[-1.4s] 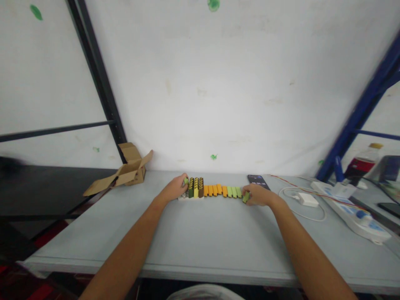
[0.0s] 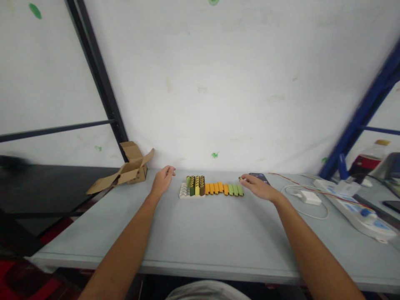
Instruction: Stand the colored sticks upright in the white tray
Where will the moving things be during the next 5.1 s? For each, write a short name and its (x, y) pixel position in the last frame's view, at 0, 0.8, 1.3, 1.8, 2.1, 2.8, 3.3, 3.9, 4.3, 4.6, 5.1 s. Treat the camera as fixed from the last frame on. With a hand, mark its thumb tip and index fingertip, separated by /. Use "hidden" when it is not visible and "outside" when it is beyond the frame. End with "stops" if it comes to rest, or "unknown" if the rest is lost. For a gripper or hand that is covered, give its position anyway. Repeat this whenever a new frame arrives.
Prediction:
light green lighter: (241, 178) (245, 178) (243, 179) (240, 181) (240, 182) (237, 184) (237, 184) (231, 184) (218, 194) (201, 177) (186, 180)
left hand: (173, 168)/(176, 172) (177, 172)/(178, 176) (179, 173)/(180, 177) (180, 175)/(180, 179) (180, 176)/(180, 180) (181, 176)/(181, 181) (181, 176)/(181, 180) (186, 174)/(187, 175) (215, 195)/(217, 187) (200, 179)/(201, 176) (186, 180)/(184, 181)
right hand: (240, 181)/(239, 184) (243, 167)/(244, 179) (242, 169)/(244, 181) (236, 173)/(241, 184) (238, 173)/(239, 179) (238, 176)/(237, 179) (237, 177)/(236, 179) (228, 185)/(231, 176) (218, 199)/(217, 188) (220, 194)/(219, 180) (239, 178)/(238, 180)

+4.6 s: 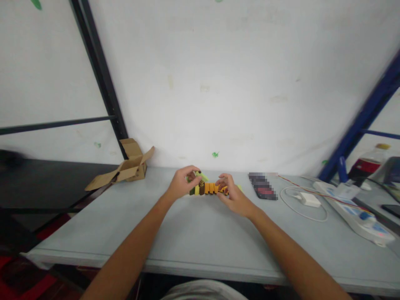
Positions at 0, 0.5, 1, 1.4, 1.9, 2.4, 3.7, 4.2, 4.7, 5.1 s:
light green lighter: (201, 177) (186, 179) (187, 182) (187, 182) (187, 182) (187, 182) (187, 182) (187, 182) (187, 182) hidden
light green lighter: (240, 191) (240, 191) (240, 191) (240, 191) (243, 194) (244, 195) hidden (245, 179) (234, 182) (225, 184)
left hand: (201, 178)/(201, 175) (186, 179)/(184, 180) (188, 183)/(187, 184) (188, 185)/(185, 187) (179, 181)/(183, 180) (177, 180)/(181, 181) (180, 181)/(182, 182) (181, 181)/(182, 182) (180, 178)/(182, 179) (199, 177)/(200, 176)
right hand: (220, 195)/(219, 180) (239, 179)/(238, 181) (240, 182)/(239, 186) (248, 196)/(237, 190) (245, 199)/(239, 194) (246, 199)/(240, 196) (240, 172)/(244, 184) (242, 174)/(242, 182) unknown

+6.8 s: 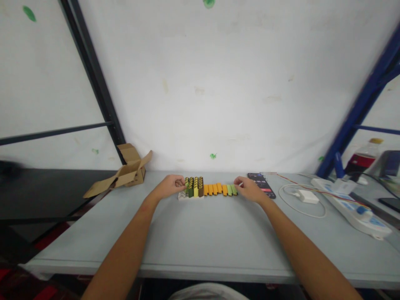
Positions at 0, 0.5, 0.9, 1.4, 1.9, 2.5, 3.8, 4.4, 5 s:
light green lighter: (234, 189) (234, 191) (237, 193) (246, 176) (246, 178) (240, 183) (236, 184) (234, 182) (231, 174)
left hand: (187, 187)/(184, 189) (184, 189)/(183, 189) (180, 183)/(179, 186) stops
right hand: (237, 186)/(235, 186) (241, 197)/(231, 188) (236, 197)/(234, 192) (245, 167)/(241, 175) (244, 168)/(246, 173) (239, 175)/(240, 173) (236, 177)/(238, 175) (234, 177)/(233, 177) (231, 175)/(227, 175)

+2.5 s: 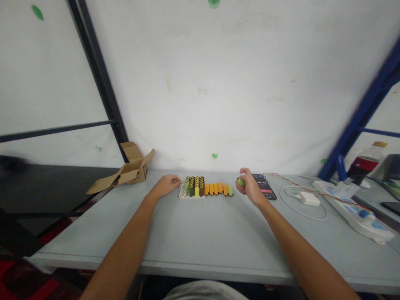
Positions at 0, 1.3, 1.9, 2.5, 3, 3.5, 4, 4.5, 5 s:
light green lighter: (241, 182) (237, 183) (235, 182) (232, 173) (233, 177) (235, 181) stops
right hand: (240, 175)/(241, 173) (237, 177)/(238, 175) (234, 176)/(234, 176) (231, 175)/(227, 175) (235, 172)/(235, 183) (235, 173)/(231, 185) stops

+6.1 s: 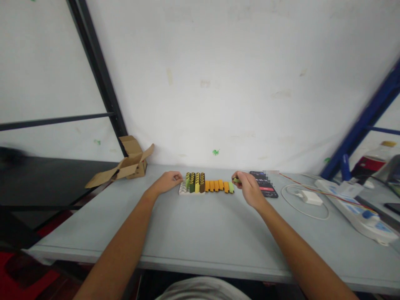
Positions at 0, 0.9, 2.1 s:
light green lighter: (236, 180) (210, 180) (187, 183)
left hand: (183, 180)/(183, 182) (204, 179)/(205, 178) (188, 185)/(185, 184)
right hand: (238, 171)/(233, 183) (218, 186)/(220, 177) (234, 192)/(227, 182)

